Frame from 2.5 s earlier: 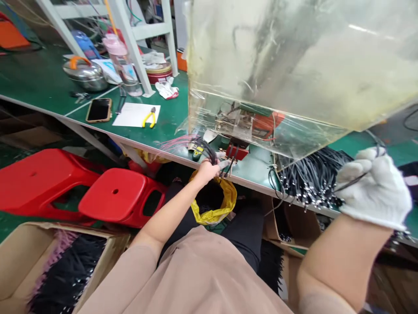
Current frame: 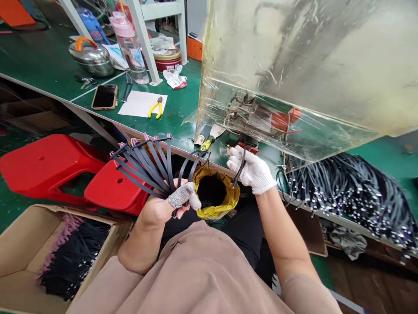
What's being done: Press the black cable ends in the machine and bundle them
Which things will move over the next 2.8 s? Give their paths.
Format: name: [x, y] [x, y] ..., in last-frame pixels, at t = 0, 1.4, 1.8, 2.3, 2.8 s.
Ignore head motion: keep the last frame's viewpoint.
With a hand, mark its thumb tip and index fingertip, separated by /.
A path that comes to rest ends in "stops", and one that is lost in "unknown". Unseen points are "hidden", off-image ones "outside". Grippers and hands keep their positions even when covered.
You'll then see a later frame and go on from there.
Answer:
bundle of black cables with pink wire ends: [152, 170] [211, 165] [208, 174] [202, 178] [187, 176]
pair of black cables: [242, 162] [242, 164] [243, 165] [247, 177] [249, 176]
left hand: [196, 187]/[195, 204] [228, 185]/[231, 189] [230, 188]/[226, 198] [226, 194]/[227, 191] [219, 184]/[219, 186]
right hand: [239, 149]/[242, 150] [247, 154]/[243, 152] [244, 161]/[238, 159] [241, 172]/[238, 172] [242, 181]/[236, 182]

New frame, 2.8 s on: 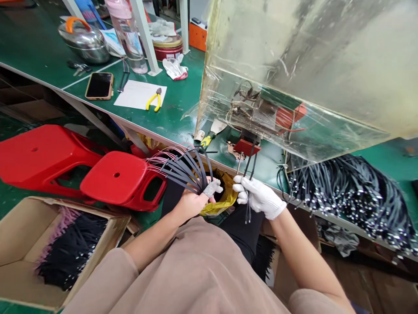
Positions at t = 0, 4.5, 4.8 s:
bundle of black cables with pink wire ends: [185, 173] [217, 140] [232, 148]
pair of black cables: [250, 174] [242, 155] [243, 152]
left hand: [219, 182]/[219, 184] [245, 158]/[233, 159] [251, 172]/[243, 176]
right hand: [242, 180]/[236, 180] [401, 180]/[414, 173] [383, 194]/[398, 186]

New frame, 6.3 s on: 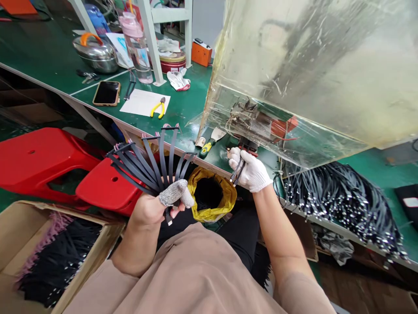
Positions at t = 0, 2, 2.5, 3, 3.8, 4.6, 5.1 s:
bundle of black cables with pink wire ends: [149, 167] [149, 185] [163, 171] [168, 168] [229, 154] [103, 165] [130, 171]
pair of black cables: [185, 164] [185, 184] hidden hidden hidden hidden hidden
pair of black cables: [240, 164] [239, 161] [239, 161] [239, 161] [243, 159] [174, 164] [180, 161]
pair of black cables: hidden hidden hidden hidden [367, 182] [242, 182] [247, 171]
left hand: [178, 188]/[180, 201] [182, 205]/[185, 210] [186, 187]/[190, 190] [193, 185]/[195, 187] [249, 176]/[241, 179] [171, 200]/[168, 212] [173, 188]/[178, 201]
right hand: [239, 151]/[237, 148] [226, 192]/[229, 196] [319, 175]/[317, 173] [342, 163]/[336, 167] [360, 188]/[351, 176] [233, 196]/[229, 192] [243, 156]/[242, 158]

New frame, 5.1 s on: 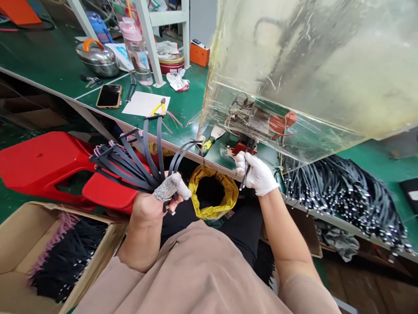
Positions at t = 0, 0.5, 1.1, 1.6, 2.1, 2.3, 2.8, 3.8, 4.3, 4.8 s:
bundle of black cables with pink wire ends: [134, 166] [130, 167] [142, 172] [188, 199] [192, 204] [193, 206] [178, 198] [188, 163] [214, 142] [238, 149]
pair of black cables: [180, 155] [176, 157] [189, 169] [208, 196] [211, 202] [212, 203] [203, 193] hidden hidden hidden
pair of black cables: [247, 167] [248, 164] [245, 166] [243, 159] [243, 159] [243, 159] [243, 159] [243, 159] [243, 159] [247, 156]
left hand: [174, 181]/[179, 195] [167, 187]/[176, 199] [184, 196]/[185, 210] [210, 219]/[202, 234] [210, 226]/[202, 241] [210, 227]/[202, 241] [199, 223]/[192, 240] [215, 183]/[212, 185] [241, 161]/[229, 164] [246, 174]/[242, 173]
right hand: [243, 152]/[242, 154] [244, 149]/[245, 149] [242, 155]/[235, 161] [222, 176]/[216, 176] [224, 179]/[220, 179] [224, 179]/[220, 178] [225, 185]/[228, 187] unknown

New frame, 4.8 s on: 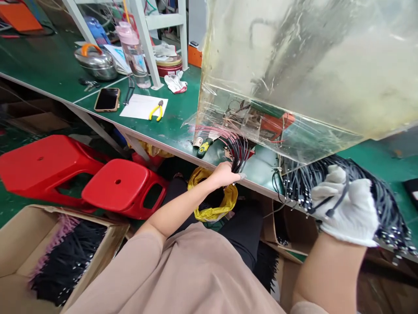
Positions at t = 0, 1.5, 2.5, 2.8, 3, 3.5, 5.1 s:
bundle of black cables with pink wire ends: [235, 150] [127, 171] [136, 176] [173, 188] [182, 201] [170, 201] [181, 159]
pair of black cables: [244, 157] [173, 167] [178, 172] [199, 187] [202, 195] hidden hidden
pair of black cables: [340, 192] [237, 167] [237, 166] [235, 159] stops
left hand: [244, 175]/[240, 174] [165, 185]/[169, 199] [165, 196]/[163, 214] [195, 205]/[192, 220] [200, 214]/[197, 228] [190, 223]/[183, 238] [211, 174]/[208, 176]
right hand: [358, 177]/[338, 168] [234, 151]/[233, 153] [237, 148]/[233, 151] [219, 174]/[202, 184] [218, 174]/[211, 177] [223, 181]/[225, 183] unknown

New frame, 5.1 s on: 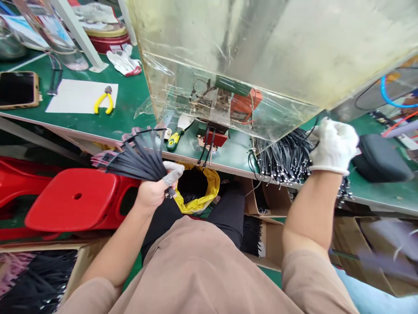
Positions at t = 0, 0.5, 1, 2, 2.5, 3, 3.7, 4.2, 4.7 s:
bundle of black cables with pink wire ends: [140, 160] [193, 136] [193, 153] [52, 193] [54, 195] [57, 195] [136, 189] [173, 198] [143, 206]
pair of black cables: [209, 147] [210, 142] [210, 149] [126, 170] [125, 174] [127, 176] [174, 184] [194, 193] hidden
pair of black cables: hidden [307, 152] [323, 152] [211, 154] [215, 153] [217, 153] [213, 147] stops
left hand: [181, 170]/[180, 172] [216, 150]/[212, 148] [217, 168]/[213, 179] [121, 209]/[139, 213] [120, 206]/[137, 213] [126, 202]/[139, 215] [174, 203]/[177, 219] [192, 220]/[187, 227] [171, 226]/[171, 239]

